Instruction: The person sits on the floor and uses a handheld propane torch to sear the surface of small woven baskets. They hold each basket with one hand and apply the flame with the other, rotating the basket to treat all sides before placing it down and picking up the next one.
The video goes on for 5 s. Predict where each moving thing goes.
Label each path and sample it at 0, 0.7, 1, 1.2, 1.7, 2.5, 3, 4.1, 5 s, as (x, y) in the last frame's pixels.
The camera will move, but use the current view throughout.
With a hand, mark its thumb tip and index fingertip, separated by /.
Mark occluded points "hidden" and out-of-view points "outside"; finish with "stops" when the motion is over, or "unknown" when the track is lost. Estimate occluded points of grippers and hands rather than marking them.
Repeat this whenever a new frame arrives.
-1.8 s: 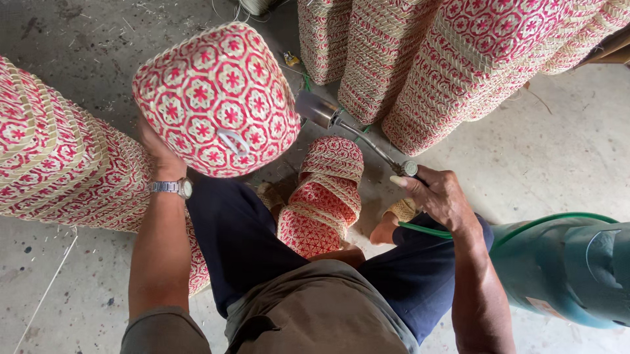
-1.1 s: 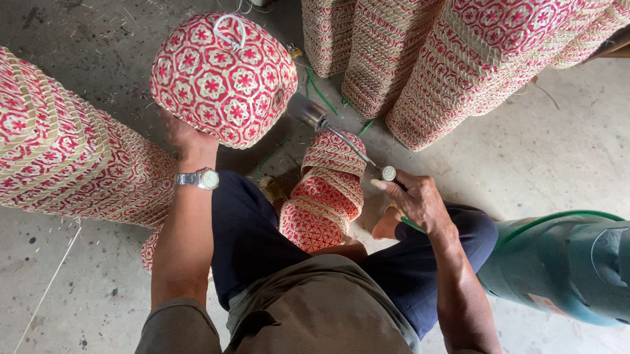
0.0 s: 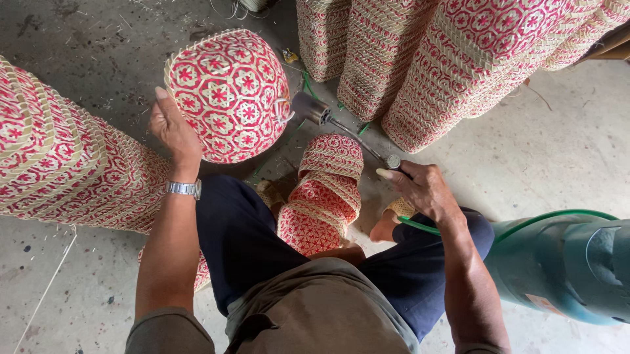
propane torch with green hose: (354, 137) (346, 125) (332, 133) (329, 138) (349, 149) (365, 112) (360, 103) (359, 109) (324, 165)
red and cream woven basket: (228, 95) (251, 110) (252, 114) (241, 114) (232, 108) (256, 117) (259, 106) (327, 182) (275, 98)
left hand: (159, 90)/(185, 107) (222, 113)/(230, 115) (225, 116)/(237, 114) (209, 112)/(220, 99) (184, 105)/(197, 92) (234, 122)/(238, 120) (287, 163)/(290, 155) (290, 154)/(276, 158) (258, 146)/(251, 134)
right hand: (384, 176)/(393, 181) (381, 157)/(398, 168) (370, 165)/(387, 174) (366, 172)/(376, 173) (375, 181)/(388, 184) (396, 146)/(406, 164) (383, 137)/(389, 148) (375, 159)/(390, 164) (344, 187)/(360, 189)

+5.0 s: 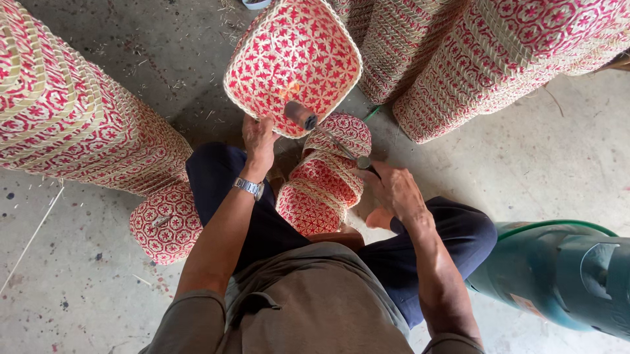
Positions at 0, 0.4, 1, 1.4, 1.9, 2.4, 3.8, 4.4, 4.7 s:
propane torch with green hose: (339, 145) (343, 133) (351, 147) (374, 110) (373, 108) (347, 127) (359, 115) (374, 114) (381, 120)
red and cream woven basket: (293, 65) (283, 63) (258, 57) (265, 59) (278, 77) (307, 95) (309, 98) (286, 91) (282, 86)
left hand: (270, 115)/(263, 102) (262, 117)/(251, 101) (254, 115)/(240, 105) (255, 116)/(242, 103) (256, 119)/(249, 106) (276, 122)/(277, 117) (263, 91)/(255, 102) (260, 69)/(264, 46) (263, 63)/(272, 48)
right hand: (357, 171)/(372, 174) (361, 169)/(372, 165) (371, 175)/(381, 175) (389, 151)/(402, 160) (390, 150)/(402, 157) (365, 154)/(377, 156) (374, 149)/(384, 154) (406, 161)/(411, 174) (412, 163)/(417, 181)

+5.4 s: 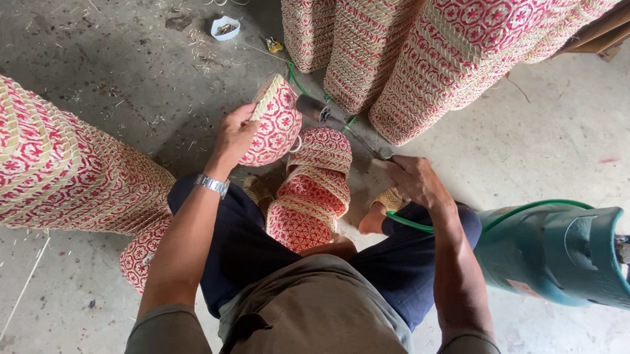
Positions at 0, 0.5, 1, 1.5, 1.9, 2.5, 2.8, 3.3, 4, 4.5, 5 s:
propane torch with green hose: (350, 132) (367, 137) (376, 119) (362, 120) (339, 123) (341, 118) (338, 125) (345, 130) (342, 130) (359, 120) (372, 112)
red and cream woven basket: (268, 123) (238, 110) (191, 90) (2, 300) (123, 276) (144, 255) stops
red and cream woven basket: (299, 226) (299, 226) (299, 226) (299, 226) (299, 226) (299, 226) (299, 226) (299, 226) (299, 226) (299, 226) (298, 211)
left hand: (258, 123)/(255, 102) (181, 115)/(186, 111) (133, 134)/(145, 115) outside/(6, 327) (107, 326)/(105, 311) (92, 294)/(97, 291) (141, 271)/(118, 281) (112, 266)/(105, 265) (168, 254)/(114, 253) (273, 178)/(277, 185) (303, 176)/(305, 185)
right hand: (385, 169)/(390, 177) (395, 166)/(404, 186) (395, 158)/(397, 178) (381, 155)/(385, 174) (362, 160)/(369, 173) (369, 161)/(376, 172) (363, 167)/(371, 179) (367, 171)/(373, 178) (363, 169)/(374, 186) (371, 158)/(375, 175) (386, 155)/(388, 169)

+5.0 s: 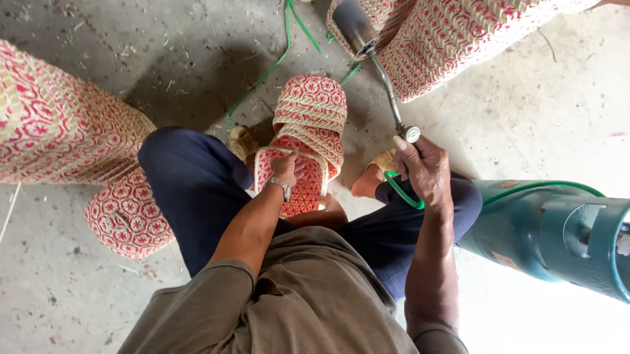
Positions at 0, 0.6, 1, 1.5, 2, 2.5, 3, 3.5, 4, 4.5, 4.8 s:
propane torch with green hose: (387, 84) (382, 85) (399, 86) (332, 85) (398, 97) (348, 124) (353, 116) (357, 109) (363, 104) (357, 113) (359, 112)
red and cream woven basket: (291, 181) (296, 159) (287, 114) (291, 127) (300, 139) (225, 78) (209, 83) (200, 101) (194, 79) (191, 69) (190, 63)
red and cream woven basket: (310, 148) (313, 133) (314, 112) (317, 119) (350, 151) (273, 214) stops
left hand: (298, 145)/(300, 153) (307, 128)/(306, 129) (303, 111)/(301, 104) (312, 138)/(317, 142) (290, 143)/(300, 138) (169, 51)/(175, 88) (112, 44)/(123, 77) (131, 57)/(124, 84) (98, 55)/(101, 51) (109, 75)/(136, 56) (114, 77)/(145, 56)
right hand: (397, 140)/(398, 157) (395, 142)/(397, 157) (388, 148)/(396, 145) (325, 143)/(353, 133) (378, 142)/(388, 148) (381, 170)/(388, 168) (385, 166)/(400, 169) (391, 165)/(401, 157) (403, 161)/(404, 151) (398, 167)/(401, 161) (399, 165)/(404, 168)

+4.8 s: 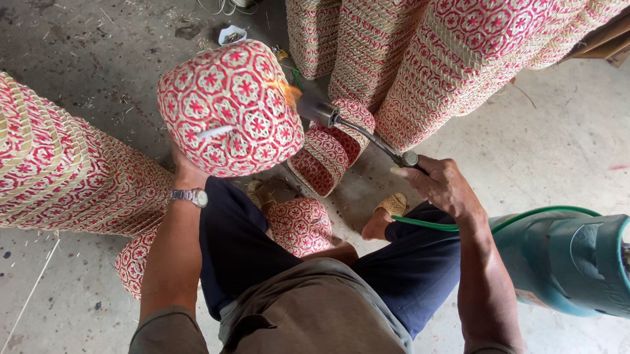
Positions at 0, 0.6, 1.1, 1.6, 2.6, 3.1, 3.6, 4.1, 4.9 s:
propane torch with green hose: (366, 134) (360, 140) (336, 155) (342, 151) (348, 123) (337, 131) (343, 153) (369, 125) (359, 130)
red and cream woven basket: (230, 108) (222, 83) (222, 84) (223, 90) (264, 118) (259, 111) (239, 100) (246, 105) (251, 108)
left hand: (174, 121)/(197, 105) (188, 114)/(210, 96) (189, 120)/(205, 103) (170, 123)/(192, 110) (234, 130)/(243, 132) (238, 125)/(249, 117) (206, 114)/(218, 103) (202, 114)/(210, 110) (220, 124)/(227, 117)
right hand: (403, 172)/(408, 178) (387, 180)/(399, 184) (371, 187)/(374, 181) (379, 184)/(387, 183) (384, 154)/(394, 159) (368, 170)/(376, 164) (374, 187)/(378, 182) (396, 157)/(404, 175) (394, 161)/(400, 171)

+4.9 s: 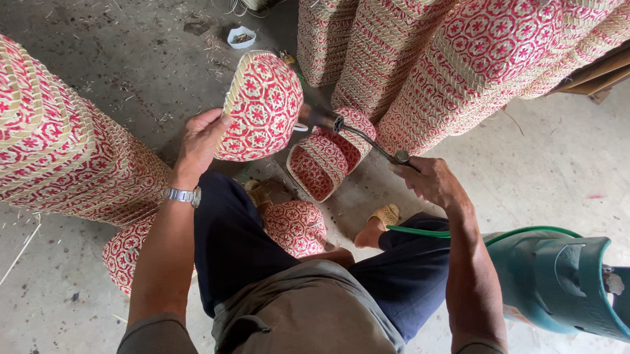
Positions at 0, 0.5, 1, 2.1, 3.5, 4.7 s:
propane torch with green hose: (364, 137) (362, 130) (356, 108) (408, 92) (322, 159) (305, 157)
red and cream woven basket: (260, 106) (246, 86) (283, 104) (312, 120) (266, 111) (251, 103)
left hand: (228, 119)/(236, 113) (255, 145)/(262, 136) (287, 165)/(286, 160) (332, 177)/(339, 160) (255, 159)/(245, 141) (255, 164)/(230, 147)
right hand: (396, 169)/(401, 179) (394, 165)/(395, 161) (374, 145)/(381, 146) (370, 139)/(374, 156) (342, 191)/(347, 179) (327, 187)/(333, 179)

